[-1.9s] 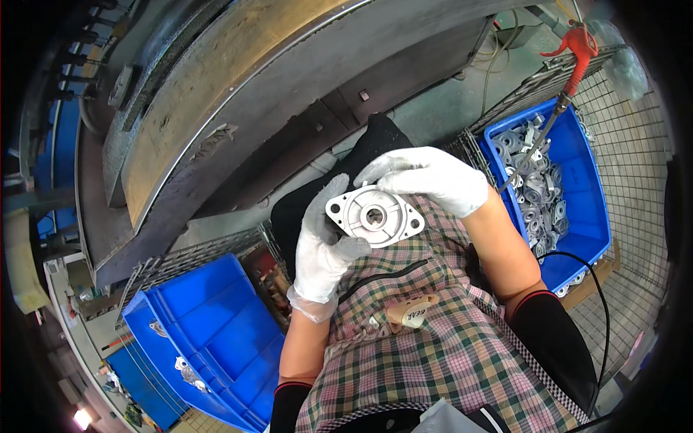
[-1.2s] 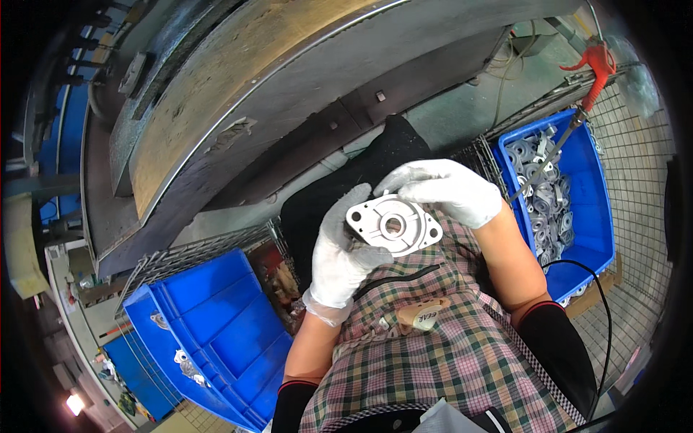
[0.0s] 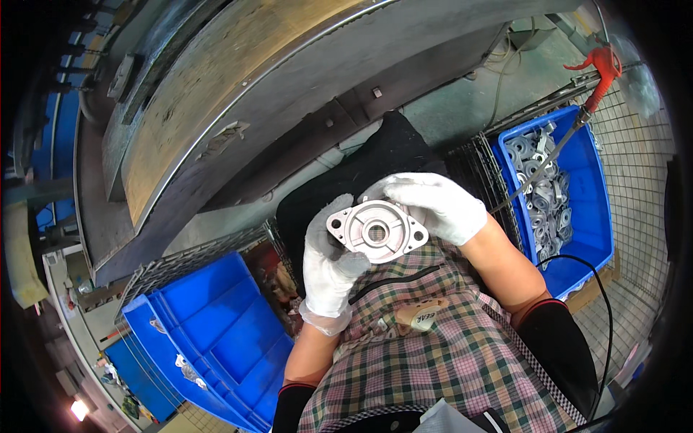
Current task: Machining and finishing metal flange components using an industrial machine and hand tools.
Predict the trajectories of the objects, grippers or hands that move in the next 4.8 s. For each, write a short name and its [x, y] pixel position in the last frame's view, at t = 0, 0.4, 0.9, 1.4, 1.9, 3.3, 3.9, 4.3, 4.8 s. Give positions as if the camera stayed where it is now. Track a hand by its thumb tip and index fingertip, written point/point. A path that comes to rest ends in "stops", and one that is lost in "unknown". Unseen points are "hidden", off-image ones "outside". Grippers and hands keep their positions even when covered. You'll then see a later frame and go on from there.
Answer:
silver metal flange: [377, 232] [374, 235] [374, 234] [378, 231] [535, 210] hidden hidden hidden hidden
black cloth: [352, 175] [352, 175] [352, 175] [352, 175] [352, 175] [340, 192] [341, 174] [340, 163] [335, 167]
left hand: [368, 260]/[335, 199] [365, 266]/[331, 202] [367, 263]/[331, 198] [368, 256]/[337, 197] [399, 235]/[383, 196] [338, 267]/[334, 264] [280, 252]/[284, 244] [233, 227]/[235, 216] [255, 243]/[256, 237]
right hand: [395, 190]/[369, 194] [390, 193]/[367, 198] [395, 193]/[369, 194] [395, 198]/[372, 195] [546, 205]/[540, 187] [487, 94]/[479, 76] [406, 144]/[395, 132] [399, 89]/[388, 82] [421, 105]/[405, 99]

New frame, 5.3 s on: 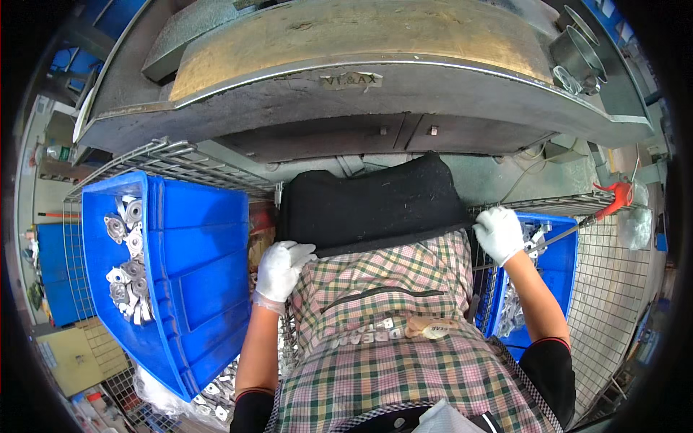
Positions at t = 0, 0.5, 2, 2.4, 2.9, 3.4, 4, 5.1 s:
left hand: [310, 258]/[308, 251] [301, 279]/[300, 272] [181, 302]/[193, 309] [136, 290]/[115, 290] [141, 288]/[136, 299] [168, 282]/[162, 294] [148, 252]/[148, 250] [209, 262]/[214, 245]
right hand: [477, 227]/[481, 224] [479, 260]/[481, 256] [456, 33]/[446, 27] [464, 37]/[455, 32] [469, 39]/[459, 34] [466, 41]/[456, 35] [461, 39]/[452, 36] outside

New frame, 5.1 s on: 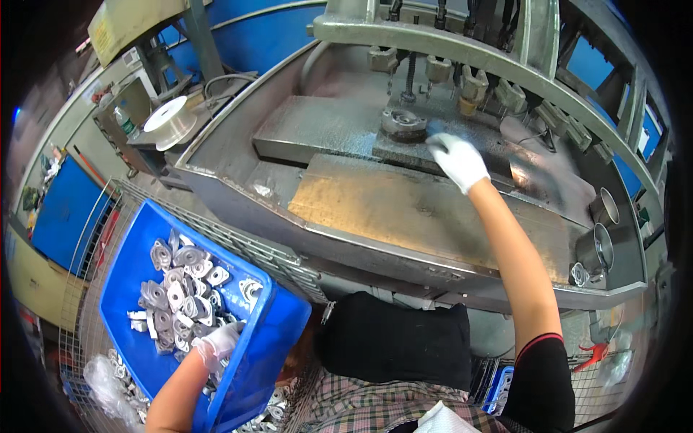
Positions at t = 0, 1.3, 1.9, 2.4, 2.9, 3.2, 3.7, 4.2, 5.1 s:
silver metal flange: hidden [370, 213] [369, 214] [371, 213] [373, 215] [371, 214] [369, 213] [387, 123] [408, 121]
red air blow gun: [597, 353] hidden [611, 330] [473, 186] [432, 162] [456, 156] [536, 216] [561, 250] [563, 250]
left hand: [256, 343]/[261, 329] [373, 231]/[375, 219] [380, 226]/[374, 209] [381, 228]/[375, 210] [376, 230]/[372, 213] [374, 230]/[370, 222] [367, 226]/[358, 221] [388, 131]/[381, 123] [414, 128]/[404, 113]
right hand: [434, 149]/[432, 142] [606, 320]/[617, 307] [609, 335]/[616, 332] [472, 195]/[474, 187] [436, 174]/[441, 169] [457, 169]/[459, 167] [510, 226]/[512, 212] [537, 258]/[533, 259] [540, 255]/[535, 252]

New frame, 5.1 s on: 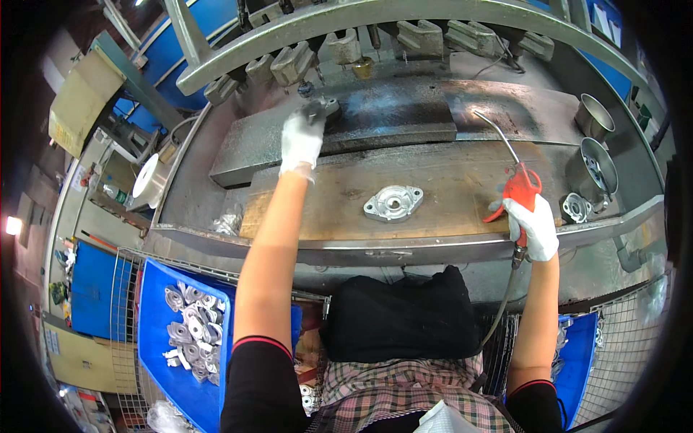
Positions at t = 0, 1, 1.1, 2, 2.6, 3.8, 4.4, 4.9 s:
silver metal flange: [393, 204] [359, 274] [353, 294] stops
red air blow gun: [521, 195] [521, 195] [525, 204] [390, 297] [388, 296] [369, 284] [373, 280] [370, 284]
left hand: [326, 113]/[315, 103] [326, 270]/[358, 238] [326, 293]/[355, 264] [327, 288]/[337, 284] [327, 287]/[340, 286] [331, 287]/[345, 290] [331, 287]/[346, 283] [331, 288]/[343, 282]
right hand: [508, 202]/[504, 199] [510, 199]/[507, 188] [507, 211]/[504, 201] [391, 312]/[402, 307] [391, 312]/[401, 309] [371, 299]/[380, 296] [378, 295]/[387, 292] [373, 298]/[381, 293]

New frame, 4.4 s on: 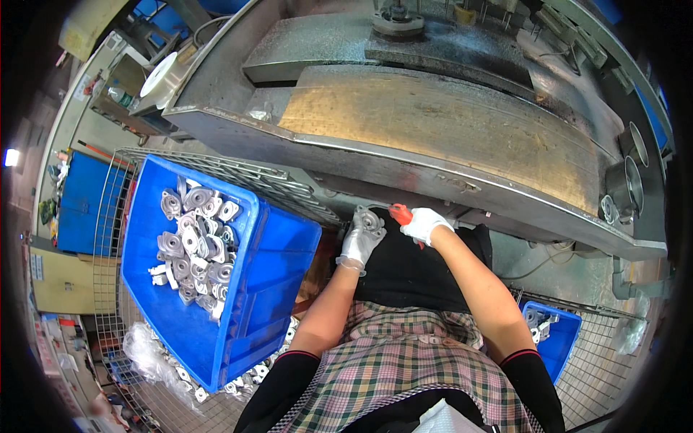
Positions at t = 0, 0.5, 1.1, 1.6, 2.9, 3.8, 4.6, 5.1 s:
silver metal flange: [368, 221] [368, 222] [367, 222] [367, 222] [455, 225] [463, 203] [422, 108] [421, 108]
red air blow gun: [401, 214] [397, 218] [409, 240] [416, 237] [619, 310] stops
left hand: [353, 212]/[369, 211] [351, 214]/[365, 210] [348, 213]/[365, 211] [346, 214]/[364, 209] [412, 203]/[471, 192] [422, 179]/[472, 172] [425, 89]/[428, 90] [421, 89]/[426, 90]
right hand: [405, 231]/[412, 231] [401, 233]/[407, 230] [416, 253]/[422, 246] [419, 252]/[428, 243] [635, 303]/[639, 309] [633, 221]/[637, 215] [640, 201]/[641, 199] [651, 203]/[652, 200]

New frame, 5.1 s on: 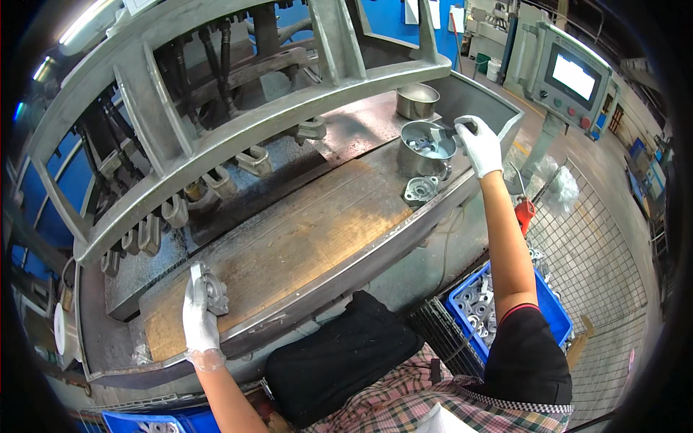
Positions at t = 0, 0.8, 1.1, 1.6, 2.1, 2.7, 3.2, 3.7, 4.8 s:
silver metal flange: [210, 289] [212, 289] [215, 287] [214, 287] [213, 283] [217, 273] [214, 269] [215, 269] [201, 287]
small dark-handled brush: [447, 132] [437, 139] [327, 124] [284, 115] [249, 130] [270, 158] [243, 177] [218, 198] [304, 160]
left hand: [197, 280]/[206, 271] [204, 277]/[214, 273] [208, 276]/[216, 270] [208, 276]/[218, 277] [210, 272]/[217, 271] [212, 269]/[214, 260] [213, 269]/[214, 258] [213, 269]/[212, 257] [186, 274]/[200, 274]
right hand: [458, 127]/[457, 122] [447, 134]/[447, 130] [359, 119]/[356, 115] [312, 105]/[310, 104] [273, 123]/[280, 117] [278, 155]/[286, 147] [251, 175]/[257, 167] [217, 191]/[222, 188] [312, 168]/[312, 159]

